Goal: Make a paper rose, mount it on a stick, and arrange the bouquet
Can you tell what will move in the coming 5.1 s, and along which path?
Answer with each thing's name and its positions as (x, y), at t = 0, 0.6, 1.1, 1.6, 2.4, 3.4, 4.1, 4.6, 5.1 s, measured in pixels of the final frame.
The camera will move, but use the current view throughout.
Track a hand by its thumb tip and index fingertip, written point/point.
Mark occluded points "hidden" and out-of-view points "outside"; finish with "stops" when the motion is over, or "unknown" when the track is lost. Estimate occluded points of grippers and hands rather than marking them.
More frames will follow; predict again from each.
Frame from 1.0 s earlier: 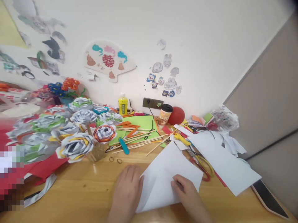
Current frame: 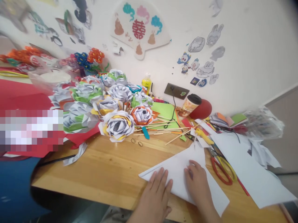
white paper sheet: (181, 175) (180, 177) (180, 172) (179, 174) (179, 175) (179, 174) (182, 174) (185, 173) (186, 173)
left hand: (174, 209)/(172, 181) (162, 212)/(164, 180) (155, 211)/(164, 182) (155, 206)/(161, 181) (159, 213)/(161, 182) outside/(167, 185) outside/(166, 185) (146, 216)/(155, 177) (161, 191)/(167, 169)
right hand: (188, 169)/(185, 170) (188, 166)/(188, 162) (185, 162)/(185, 162) (183, 158)/(184, 164) (184, 158)/(183, 163) (185, 157)/(185, 157) (195, 165)/(194, 158) (211, 175)/(210, 169) (205, 171)/(201, 166)

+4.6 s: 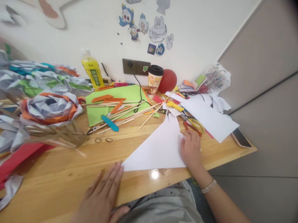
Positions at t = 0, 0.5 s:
left hand: (130, 207)/(127, 170) (138, 178)/(140, 155)
right hand: (184, 138)/(183, 133) (178, 138)/(175, 134)

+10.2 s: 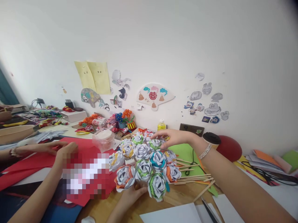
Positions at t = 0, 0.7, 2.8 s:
white paper sheet: (176, 215) (176, 215) outside
paper rose bouquet in a clear jar: (142, 164) (142, 164) (132, 152)
black scissors: (212, 215) (212, 215) outside
left hand: (148, 186)/(145, 176) (148, 187)/(147, 177) outside
right hand: (161, 150)/(151, 140) (153, 150)/(154, 142) outside

